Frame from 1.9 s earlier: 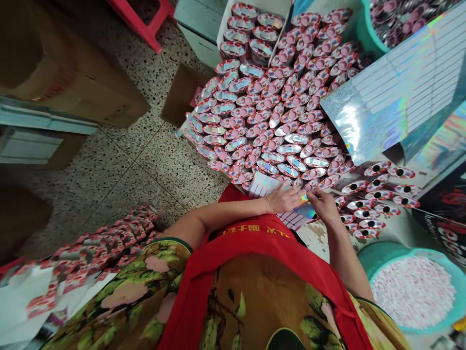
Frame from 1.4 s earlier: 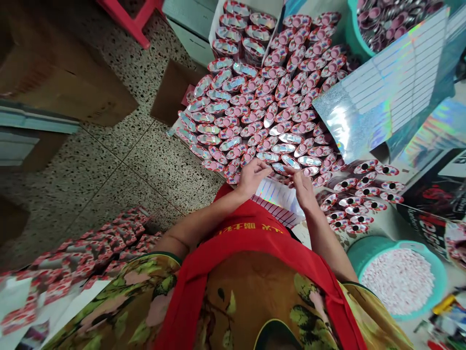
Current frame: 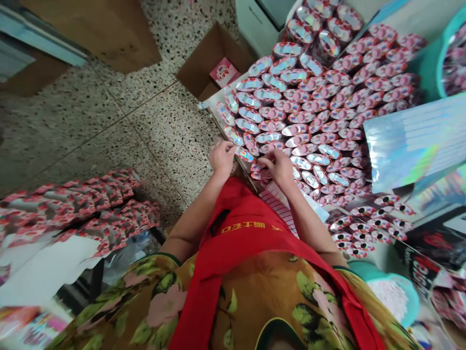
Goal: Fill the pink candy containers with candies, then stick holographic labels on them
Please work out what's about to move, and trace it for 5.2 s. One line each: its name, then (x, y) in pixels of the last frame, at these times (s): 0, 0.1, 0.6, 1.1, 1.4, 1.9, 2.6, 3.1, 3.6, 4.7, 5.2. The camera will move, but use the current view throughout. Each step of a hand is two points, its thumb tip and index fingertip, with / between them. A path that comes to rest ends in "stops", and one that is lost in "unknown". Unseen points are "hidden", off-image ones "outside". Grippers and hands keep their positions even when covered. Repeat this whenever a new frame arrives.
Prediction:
holographic label strip: hidden hidden hidden hidden (322, 221) (302, 186) (252, 143) stops
holographic label strip: hidden hidden hidden hidden hidden hidden hidden hidden hidden (326, 220) (314, 189)
left hand: (235, 147)/(235, 146) (244, 150)/(242, 147) (309, 197)/(308, 197) (320, 212)/(322, 211) (314, 219)/(313, 222) (300, 184)/(296, 182) (244, 135)/(245, 137) (246, 134)/(245, 135) (245, 134)/(244, 132) (319, 223)/(319, 226) (311, 184)/(307, 182)
right hand: (266, 158)/(268, 158) (289, 165)/(290, 166) (320, 213)/(325, 218) (328, 213)/(325, 218) (328, 211)/(323, 216) (305, 194)/(302, 197) (259, 149)/(258, 156) (258, 151)/(259, 156) (285, 170)/(288, 167) (331, 215)/(327, 219) (313, 195)/(310, 197)

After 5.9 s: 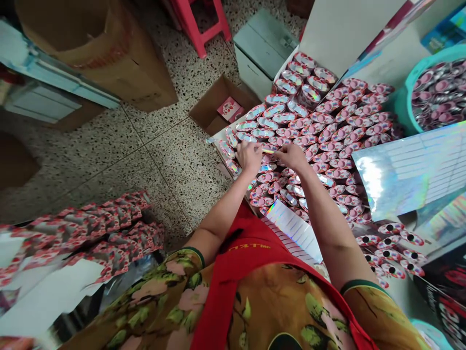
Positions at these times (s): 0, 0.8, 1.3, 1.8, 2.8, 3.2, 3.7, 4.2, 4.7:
holographic label strip: hidden hidden hidden (329, 253) (323, 210) (283, 182) (267, 158) stops
left hand: (258, 148)/(259, 149) (256, 145)/(255, 144) (321, 239)/(321, 237) (328, 250)/(327, 247) (320, 206)/(311, 200) (283, 176)/(276, 174) (258, 157)/(260, 158) (260, 156)/(259, 156) (254, 154)/(258, 151)
right hand: (275, 153)/(277, 158) (298, 160)/(301, 159) (328, 248)/(327, 246) (333, 248)/(329, 249) (340, 222)/(330, 212) (290, 187)/(288, 192) (274, 158)/(275, 162) (278, 158)/(280, 158) (277, 156)/(283, 154)

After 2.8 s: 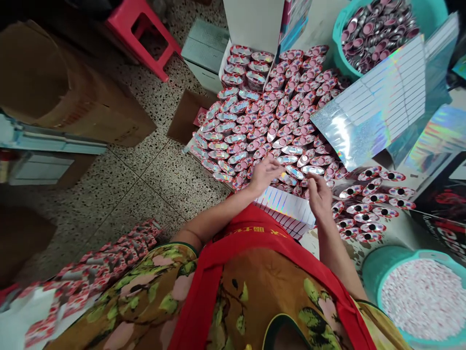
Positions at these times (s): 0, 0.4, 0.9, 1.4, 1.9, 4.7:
holographic label strip: (293, 174) (250, 162) (237, 147) (240, 146) (239, 145) hidden
left hand: (287, 171)/(279, 169) (248, 156)/(243, 157) (229, 149)/(231, 149) (231, 147)/(231, 148) (224, 147)/(228, 144) outside/(135, 4)
right hand: (309, 180)/(305, 176) (254, 163)/(260, 169) (243, 145)/(246, 148) (248, 144)/(250, 144) (246, 143)/(252, 140) unknown

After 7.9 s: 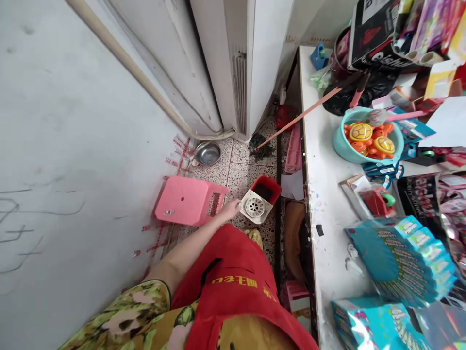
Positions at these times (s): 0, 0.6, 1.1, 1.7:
mop with orange handle: (295, 121) (310, 112) (302, 118) (295, 132)
left hand: (240, 208)/(241, 204) (284, 134)/(285, 128) (289, 133)/(293, 134) (282, 147)/(285, 149)

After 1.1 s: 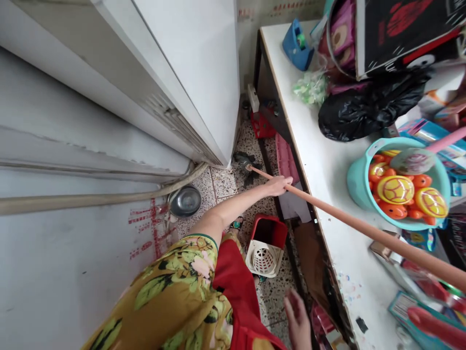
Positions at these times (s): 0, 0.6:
mop with orange handle: (306, 196) (295, 206)
left hand: (284, 189)/(289, 188) (277, 202)/(281, 204)
right hand: (293, 289)/(303, 278) (307, 223)/(325, 212)

